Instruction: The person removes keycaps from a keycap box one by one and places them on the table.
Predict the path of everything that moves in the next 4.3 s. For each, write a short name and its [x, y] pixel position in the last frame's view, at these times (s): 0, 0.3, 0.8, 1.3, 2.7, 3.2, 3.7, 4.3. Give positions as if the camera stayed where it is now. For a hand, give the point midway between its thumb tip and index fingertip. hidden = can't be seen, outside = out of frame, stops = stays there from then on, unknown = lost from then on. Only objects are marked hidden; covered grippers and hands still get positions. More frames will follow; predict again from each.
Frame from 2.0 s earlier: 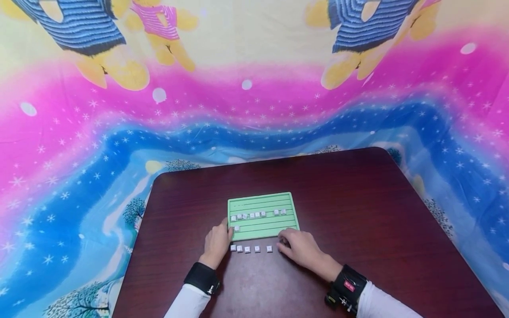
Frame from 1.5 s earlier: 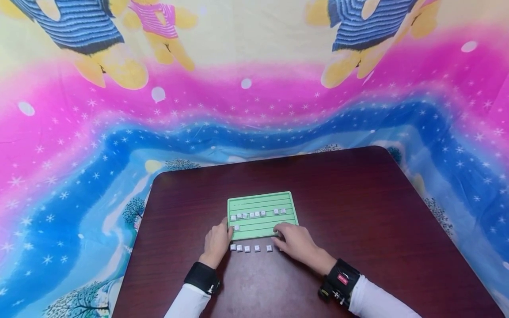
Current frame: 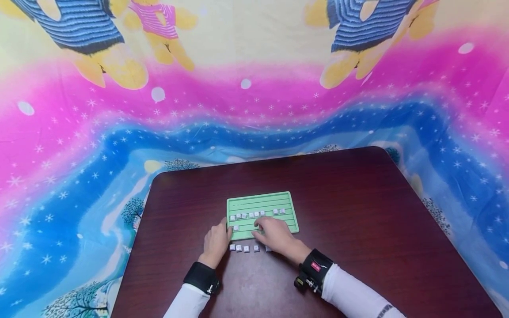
right hand: [255, 230] [251, 229] [245, 229] [238, 227] [237, 230] [237, 229] [238, 225] [244, 226]

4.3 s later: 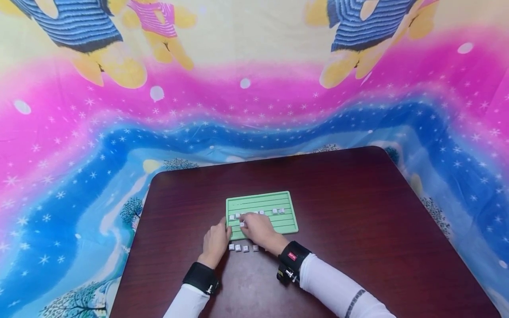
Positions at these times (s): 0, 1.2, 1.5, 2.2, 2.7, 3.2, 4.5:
white keycap: [242, 224] [258, 226] [261, 228] [270, 226] [279, 228] [287, 234] [293, 246]
right hand: [244, 226] [261, 229] [264, 231] [272, 228] [280, 230] [289, 237] [297, 251]

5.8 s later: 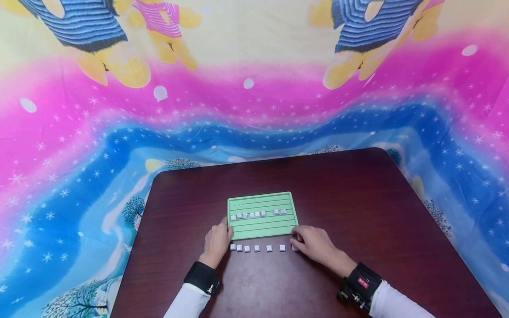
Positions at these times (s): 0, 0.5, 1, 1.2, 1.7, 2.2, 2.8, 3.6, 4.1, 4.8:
right hand: [294, 240] [293, 232] [292, 223] [291, 220] [288, 215] [285, 211] stops

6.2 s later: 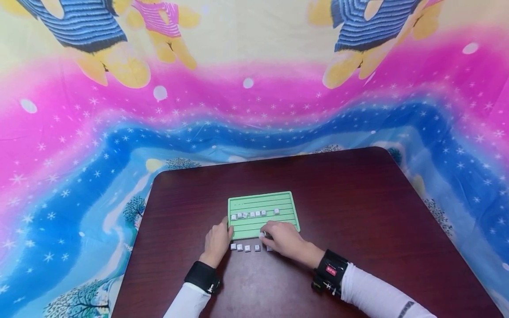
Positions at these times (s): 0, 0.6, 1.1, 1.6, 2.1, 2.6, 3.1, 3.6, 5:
white keycap: [262, 234] [251, 249] [241, 261] [238, 264] [232, 264] [228, 263] stops
right hand: [263, 237] [252, 252] [243, 264] [239, 267] [234, 267] [230, 266] [230, 267] [230, 267] [244, 239]

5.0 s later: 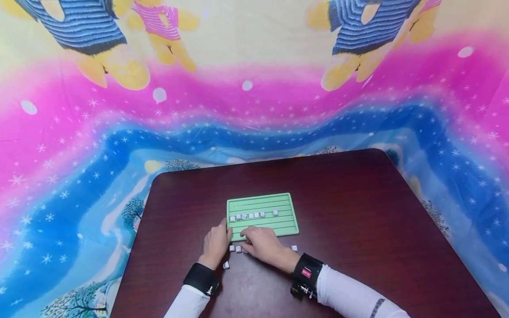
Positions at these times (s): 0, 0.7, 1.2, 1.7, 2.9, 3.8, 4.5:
white keycap: [275, 213] [275, 213] hidden hidden [276, 213] [273, 214] [268, 223]
right hand: [242, 241] [258, 229] [266, 222] [271, 216] [276, 214] [275, 215] [270, 226]

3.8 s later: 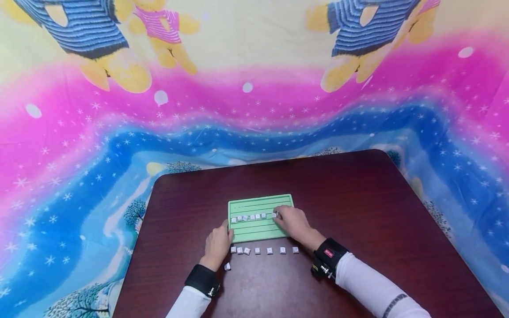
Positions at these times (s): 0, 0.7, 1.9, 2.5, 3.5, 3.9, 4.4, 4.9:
white keycap: [274, 216] [270, 225] [259, 241] [248, 256] [237, 265] stops
right hand: [276, 217] [271, 227] [261, 245] [251, 260] [240, 268] stops

